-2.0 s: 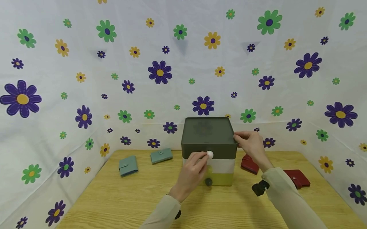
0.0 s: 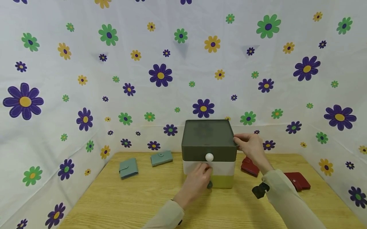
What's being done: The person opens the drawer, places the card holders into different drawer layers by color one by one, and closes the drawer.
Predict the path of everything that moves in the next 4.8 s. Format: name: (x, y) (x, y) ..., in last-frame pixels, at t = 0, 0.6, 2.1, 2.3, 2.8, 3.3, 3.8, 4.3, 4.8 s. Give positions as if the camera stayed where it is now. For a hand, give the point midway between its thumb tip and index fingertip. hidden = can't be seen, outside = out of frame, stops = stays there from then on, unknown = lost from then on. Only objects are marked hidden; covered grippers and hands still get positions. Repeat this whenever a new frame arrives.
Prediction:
white drawer with yellow knob: (211, 169) (211, 171) (210, 178) (210, 179) stops
left hand: (203, 168) (203, 170) (204, 183) (205, 185) (206, 190) (207, 193) (199, 181) (183, 169) (171, 162)

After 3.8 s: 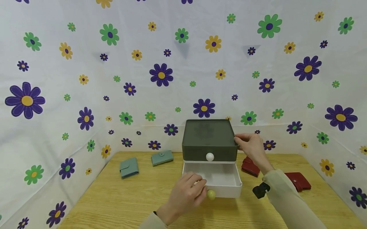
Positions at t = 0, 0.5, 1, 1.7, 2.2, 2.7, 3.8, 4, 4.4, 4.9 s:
left hand: (199, 180) (184, 168) (172, 161) (160, 162) (148, 161) (132, 164) (130, 167) (129, 167) stops

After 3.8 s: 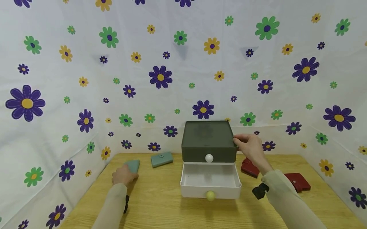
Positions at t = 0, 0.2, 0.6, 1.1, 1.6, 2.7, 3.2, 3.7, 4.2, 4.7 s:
teal card holder: (132, 167) (132, 168) (133, 169) (132, 169) (130, 166) (146, 153) (153, 153) (157, 154) (159, 155) (166, 160)
left hand: (130, 168) (129, 169) (129, 172) (128, 171) (125, 166) (138, 152) (143, 152) (145, 153) (146, 154) (152, 156)

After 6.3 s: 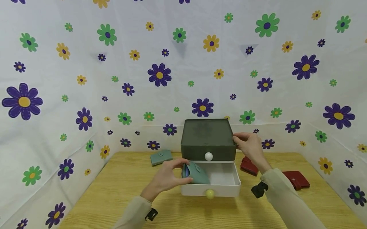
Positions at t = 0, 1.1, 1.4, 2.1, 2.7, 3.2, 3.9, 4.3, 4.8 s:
left hand: (186, 168) (177, 160) (169, 159) (159, 160) (153, 160) (150, 161) (154, 166) stops

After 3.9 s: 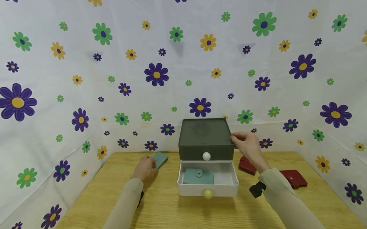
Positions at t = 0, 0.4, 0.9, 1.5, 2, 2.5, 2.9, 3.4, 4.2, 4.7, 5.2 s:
teal card holder: (159, 160) (159, 161) (158, 162) (155, 162) (155, 156) (154, 154) (154, 151) (155, 152) (160, 156) (173, 162) (193, 170)
left hand: (152, 166) (152, 165) (153, 166) (150, 164) (150, 159) (148, 157) (147, 155) (146, 154) (147, 152) (159, 156) (179, 164)

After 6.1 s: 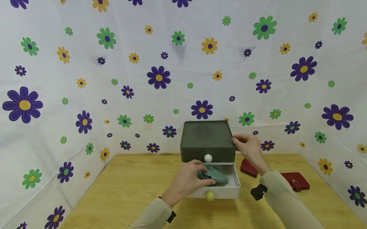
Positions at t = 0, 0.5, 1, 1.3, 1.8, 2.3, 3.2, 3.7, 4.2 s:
left hand: (204, 174) (203, 173) (194, 166) (192, 166) (191, 171) (195, 179) (205, 194) stops

